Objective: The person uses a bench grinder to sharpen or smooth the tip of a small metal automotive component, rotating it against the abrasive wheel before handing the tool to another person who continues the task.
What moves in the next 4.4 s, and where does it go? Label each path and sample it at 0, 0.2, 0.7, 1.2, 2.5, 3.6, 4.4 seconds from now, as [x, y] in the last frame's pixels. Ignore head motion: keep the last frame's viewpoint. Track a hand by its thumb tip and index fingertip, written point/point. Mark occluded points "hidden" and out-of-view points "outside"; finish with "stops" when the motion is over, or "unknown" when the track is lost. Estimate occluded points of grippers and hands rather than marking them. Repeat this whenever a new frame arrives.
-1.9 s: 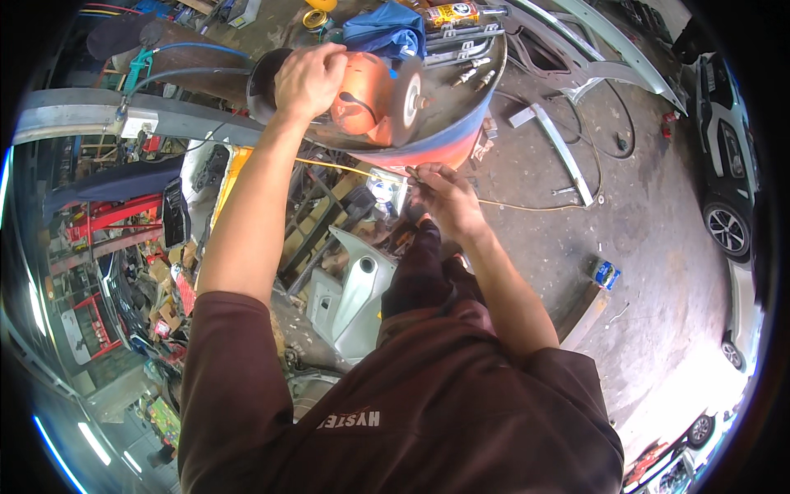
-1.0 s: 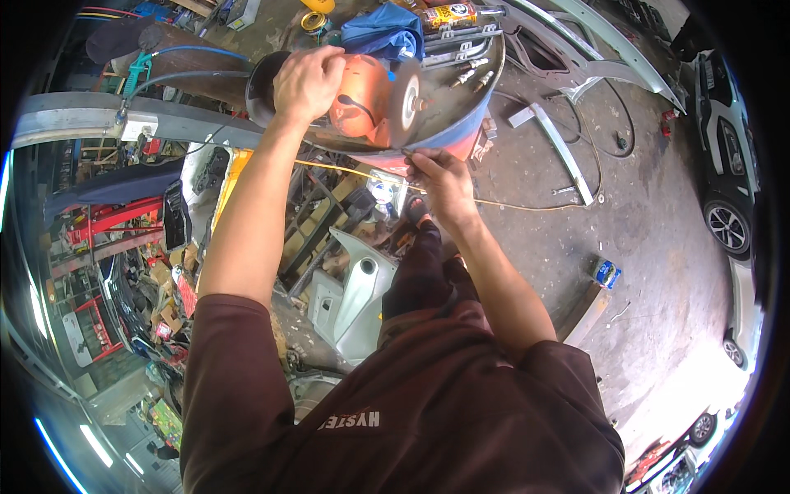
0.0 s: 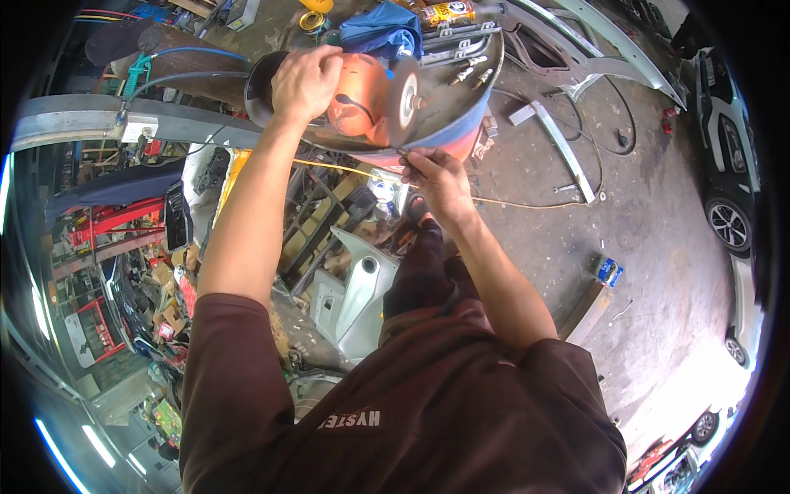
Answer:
spark plug: [405, 154] [426, 162] [472, 179] [509, 210] [493, 147] [410, 136] [411, 135]
left hand: [336, 55]/[336, 50] [355, 42]/[356, 33] [338, 48]/[343, 41] [343, 46]/[349, 39] [349, 43]/[351, 38] stops
right hand: [416, 152]/[411, 153] [427, 154]/[425, 150] [480, 182]/[469, 178] [517, 215]/[507, 212] [520, 154]/[512, 147] [430, 139]/[423, 137] [431, 133]/[423, 145]

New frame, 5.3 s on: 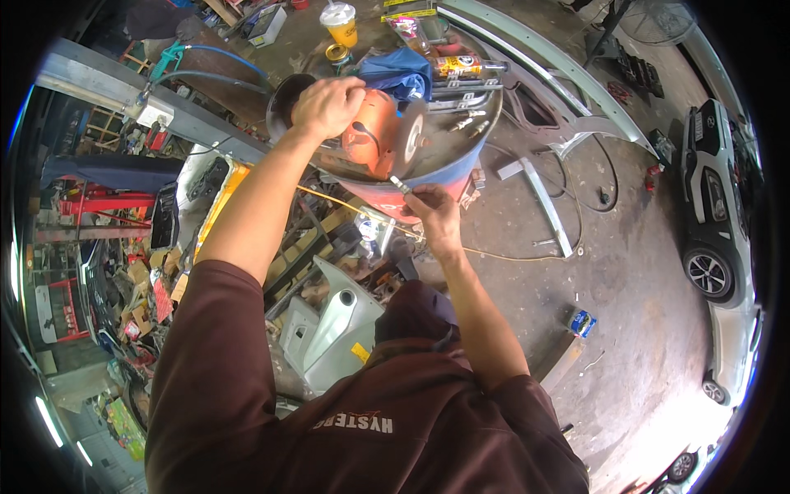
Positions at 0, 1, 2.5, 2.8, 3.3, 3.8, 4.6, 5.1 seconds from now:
spark plug: [401, 186] [398, 180] [418, 188] [443, 218] [417, 212] [404, 191] [404, 183] [405, 183]
right hand: [412, 195]/[413, 191] [415, 181]/[405, 191] [434, 196]/[429, 194] [459, 201]/[449, 197] [425, 215]/[421, 210] [415, 194]/[412, 191] [412, 181]/[409, 184] [418, 174]/[411, 185]

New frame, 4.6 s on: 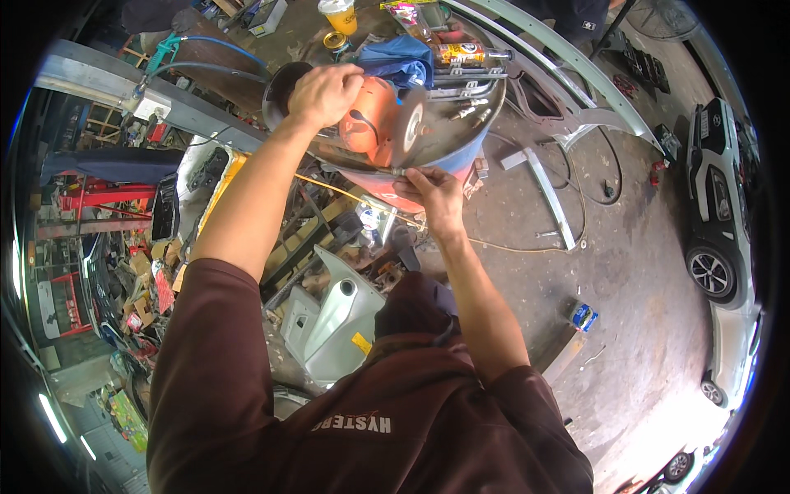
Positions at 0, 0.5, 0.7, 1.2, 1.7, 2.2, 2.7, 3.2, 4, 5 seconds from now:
spark plug: [404, 173] [404, 172] [405, 172] [404, 172] [410, 173] [404, 173] [401, 173] [426, 183] [414, 178] [408, 173]
right hand: [412, 170]/[408, 173] [417, 164]/[410, 174] [420, 163]/[411, 175] [416, 162]/[404, 179] [423, 168]/[413, 179] [412, 174]/[410, 175] [407, 179]/[409, 177] [440, 193]/[437, 192] [420, 179]/[418, 179] [418, 174]/[416, 176]

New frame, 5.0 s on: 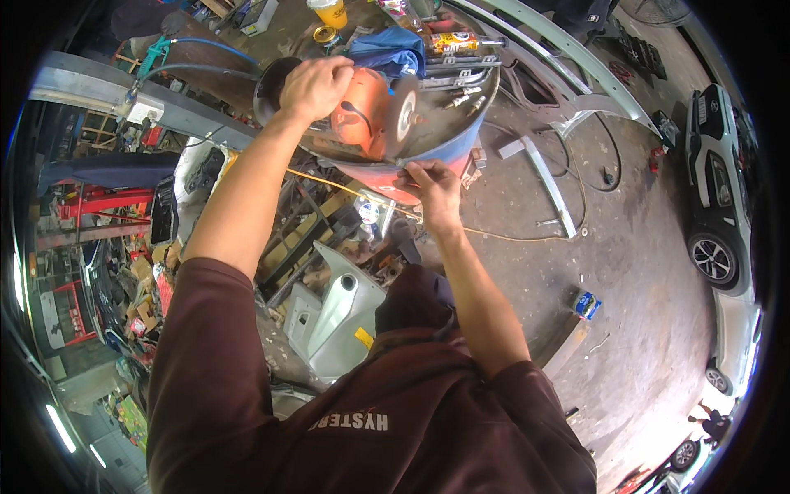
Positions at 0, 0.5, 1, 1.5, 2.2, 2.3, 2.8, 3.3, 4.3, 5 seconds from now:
spark plug: [402, 164] [406, 165] [410, 167] [410, 166] [409, 166] [404, 163] [404, 163] [442, 187] [436, 184] [409, 163]
right hand: [412, 165]/[411, 166] [417, 165]/[414, 168] [424, 164]/[419, 168] [423, 162]/[417, 168] [423, 160]/[417, 164] [419, 159]/[411, 163] [420, 161]/[411, 163] [462, 195]/[455, 189] [451, 189]/[445, 180] [415, 166]/[412, 161]

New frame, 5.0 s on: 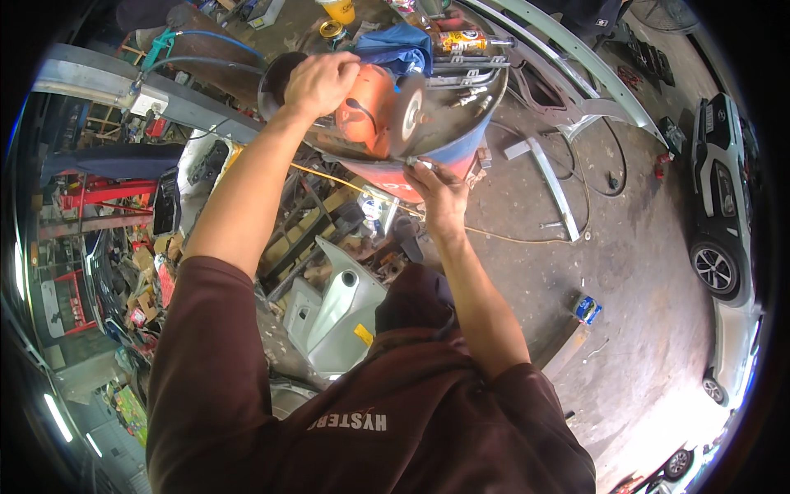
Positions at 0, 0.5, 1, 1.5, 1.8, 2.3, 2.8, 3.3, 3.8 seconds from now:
spark plug: [413, 162] [422, 167] [418, 182] [402, 163] [410, 163] [438, 189] [404, 178] [402, 164] [402, 162]
right hand: [420, 166]/[417, 160] [431, 170]/[425, 166] [429, 180]/[425, 178] [411, 162]/[409, 164] [421, 164]/[418, 166] [445, 201]/[441, 191] [408, 175]/[401, 182] [405, 164]/[407, 175] [403, 168]/[402, 171]

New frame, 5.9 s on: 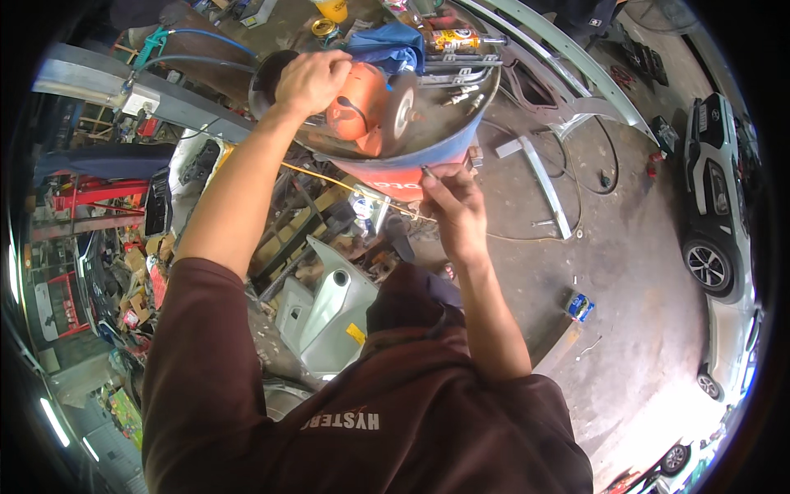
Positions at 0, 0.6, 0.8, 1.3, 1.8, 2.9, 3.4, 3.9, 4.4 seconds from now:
spark plug: [427, 173] [473, 209] [475, 210] [471, 135] [471, 102] hidden hidden hidden hidden
left hand: [345, 62]/[345, 58] [338, 61]/[343, 58] [338, 62]/[343, 59] [343, 62]/[345, 59] [335, 64]/[338, 61] [345, 73]/[343, 58] [336, 74]/[339, 57] [326, 79]/[336, 59] [326, 78]/[338, 59]
right hand: [423, 182]/[424, 177] [449, 221]/[470, 199] [451, 223]/[473, 201] [481, 131]/[473, 135] [472, 108]/[473, 126] [330, 9]/[340, 1] [488, 65]/[488, 64] [458, 104]/[452, 93] [462, 112]/[452, 98]

